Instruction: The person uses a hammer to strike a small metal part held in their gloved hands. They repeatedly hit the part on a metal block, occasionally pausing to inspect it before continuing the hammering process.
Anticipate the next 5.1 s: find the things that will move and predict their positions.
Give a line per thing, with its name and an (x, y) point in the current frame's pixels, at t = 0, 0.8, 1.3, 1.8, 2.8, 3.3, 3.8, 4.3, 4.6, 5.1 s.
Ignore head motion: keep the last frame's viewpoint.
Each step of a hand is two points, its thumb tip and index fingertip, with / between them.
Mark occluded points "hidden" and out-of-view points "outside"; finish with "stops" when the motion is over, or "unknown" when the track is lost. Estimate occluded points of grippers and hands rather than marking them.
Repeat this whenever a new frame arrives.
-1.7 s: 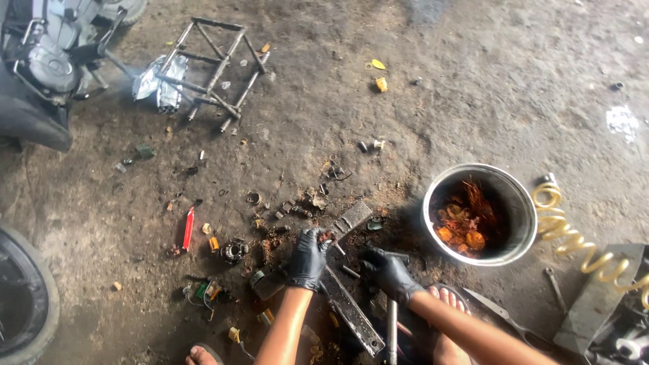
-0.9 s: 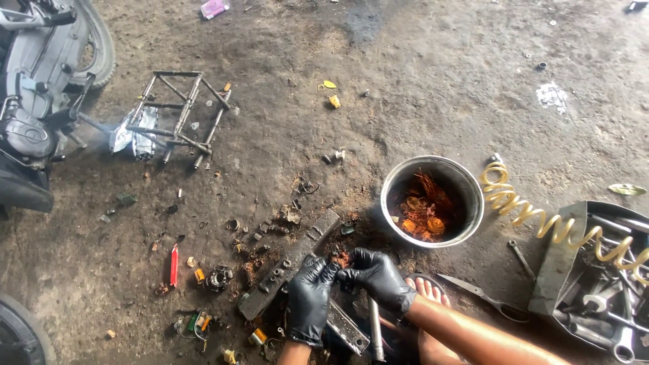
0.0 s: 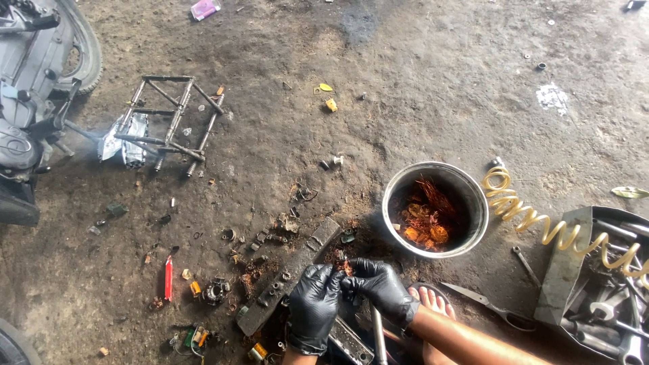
small metal part wound with copper wire: (344, 267) (344, 265) (341, 265) (341, 265) (357, 264) (326, 269) (339, 273) (337, 270) (333, 268) (348, 272)
left hand: (336, 274)/(333, 269) (331, 268)/(330, 265) (335, 273)/(333, 262) (333, 274)/(333, 268) (330, 269)/(331, 264) (319, 271)/(315, 261) (335, 277)/(332, 273) (331, 273)/(328, 269) (324, 270)/(321, 266) (331, 270)/(329, 264)
right hand: (346, 281)/(344, 267) (347, 281)/(340, 273) (349, 276)/(342, 287) (351, 278)/(343, 290) (366, 271)/(346, 276) (355, 269)/(351, 259) (349, 275)/(347, 276) (345, 275)/(343, 270) (350, 269)/(343, 262) (347, 277)/(341, 262)

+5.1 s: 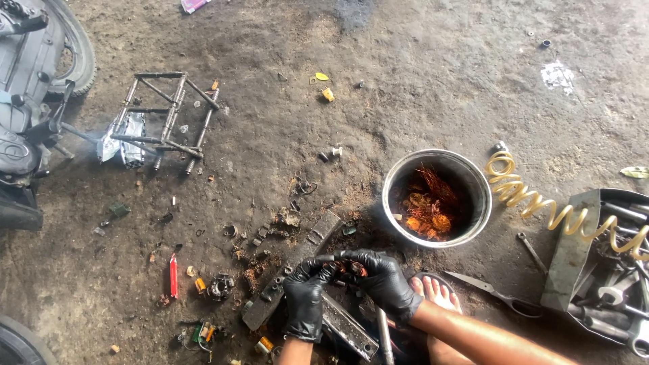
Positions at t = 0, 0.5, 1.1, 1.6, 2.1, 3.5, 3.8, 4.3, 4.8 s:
small metal part wound with copper wire: (348, 268) (343, 278) (352, 270) (345, 276) (340, 274) (340, 262) (343, 267) (373, 268) (370, 256)
left hand: (331, 266)/(329, 260) (341, 281)/(342, 270) (343, 280)/(345, 275) (342, 276)/(342, 267) (310, 248)/(329, 250) (326, 257)/(350, 244) (347, 264)/(353, 268) (314, 240)/(330, 250) (352, 252)/(336, 232)
right hand: (347, 273)/(340, 257) (348, 274)/(341, 275) (349, 283)/(349, 280) (351, 279)/(338, 278) (347, 281)/(347, 266) (345, 288)/(339, 271) (351, 284)/(348, 274) (374, 255)/(364, 270) (362, 272)/(359, 257)

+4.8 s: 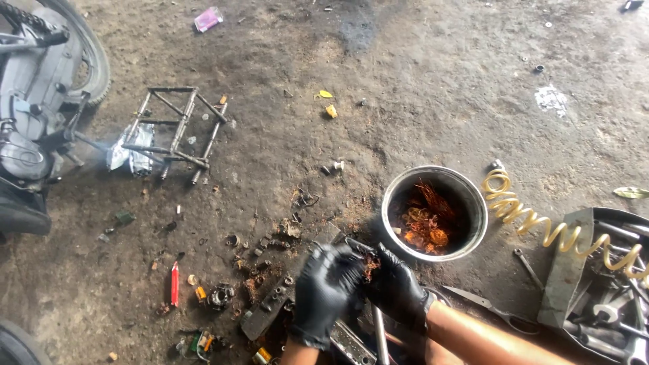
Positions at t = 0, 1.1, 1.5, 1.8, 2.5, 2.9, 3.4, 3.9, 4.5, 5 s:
small metal part wound with copper wire: (369, 267) (349, 272) (348, 278) (347, 273) (333, 281) (330, 276) (334, 284) (329, 284) (325, 285) (333, 292)
left hand: (352, 262)/(337, 242) (348, 288)/(341, 282) (333, 290)/(339, 281) (327, 284)/(331, 279) (321, 282)/(330, 281) (324, 275)/(333, 273) (323, 279)/(327, 274) (331, 282)/(338, 277) (332, 279)/(333, 274) (334, 289)/(328, 275)
right hand: (361, 283)/(359, 268) (352, 279)/(348, 269) (352, 282)/(347, 278) (352, 279)/(347, 275) (357, 271)/(353, 268) (353, 277)/(345, 278) (360, 300)/(350, 297) (352, 284)/(344, 277) (365, 277)/(345, 273) (354, 294)/(345, 287)

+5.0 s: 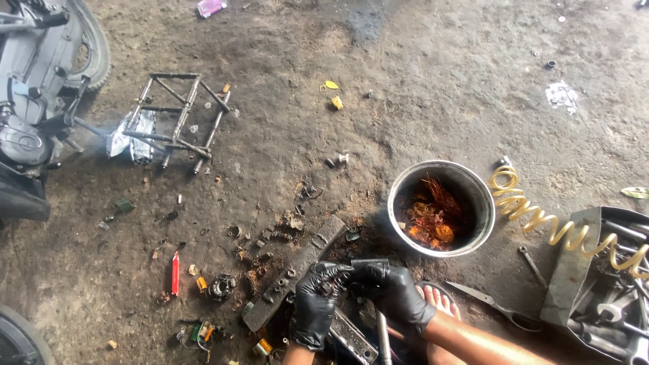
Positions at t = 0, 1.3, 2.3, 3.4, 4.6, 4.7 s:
small metal part wound with copper wire: (337, 283) (336, 278) (337, 268) (342, 266) (351, 269) (356, 270)
left hand: (337, 279)/(331, 266) (342, 272)/(343, 267) (328, 270)/(336, 253) (329, 269)/(309, 243) (354, 283)/(343, 274) (360, 288)/(348, 276)
right hand: (359, 286)/(349, 278) (355, 283)/(348, 270) (343, 280)/(339, 273) (341, 286)/(345, 272) (357, 267)/(351, 259) (359, 265)/(352, 258)

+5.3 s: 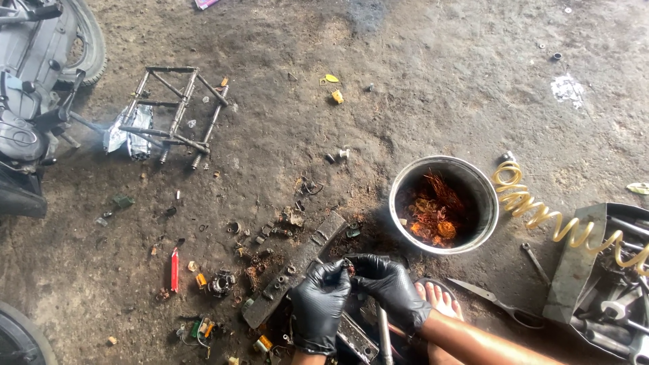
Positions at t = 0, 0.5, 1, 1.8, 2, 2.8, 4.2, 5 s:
left hand: (345, 274)/(341, 266) (339, 273)/(335, 264) (345, 269)/(339, 265) (336, 268)/(338, 264) stops
right hand: (352, 280)/(346, 264) (353, 279)/(345, 265) (353, 278)/(347, 255) (352, 278)/(344, 276) (354, 273)/(348, 283) (363, 276)/(348, 274) (368, 267)/(368, 263) (371, 272)/(370, 276)

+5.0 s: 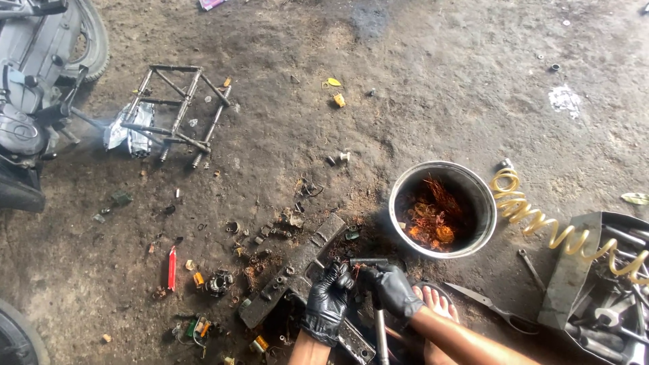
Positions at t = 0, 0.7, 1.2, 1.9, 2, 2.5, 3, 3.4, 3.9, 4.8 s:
small metal part wound with copper wire: (348, 276) (344, 272) (331, 257) (354, 265) (355, 267) (320, 255) (311, 248) (303, 255) (297, 255) (297, 255)
left hand: (335, 268)/(337, 267) (331, 269)/(336, 265) (321, 251)/(318, 242) (355, 275)/(348, 263) (356, 274)/(349, 263) (315, 265)/(317, 254) (294, 256)/(306, 242) (307, 265)/(299, 245) (287, 268)/(278, 252) (328, 272)/(324, 265)
right hand: (369, 272)/(368, 276) (362, 278)/(359, 268) (361, 270)/(367, 292) (360, 277)/(352, 287) (357, 282)/(350, 295) (345, 292)/(339, 287) (373, 285)/(373, 285) (347, 294)/(346, 290) (345, 279)/(342, 287) (338, 271)/(333, 276)

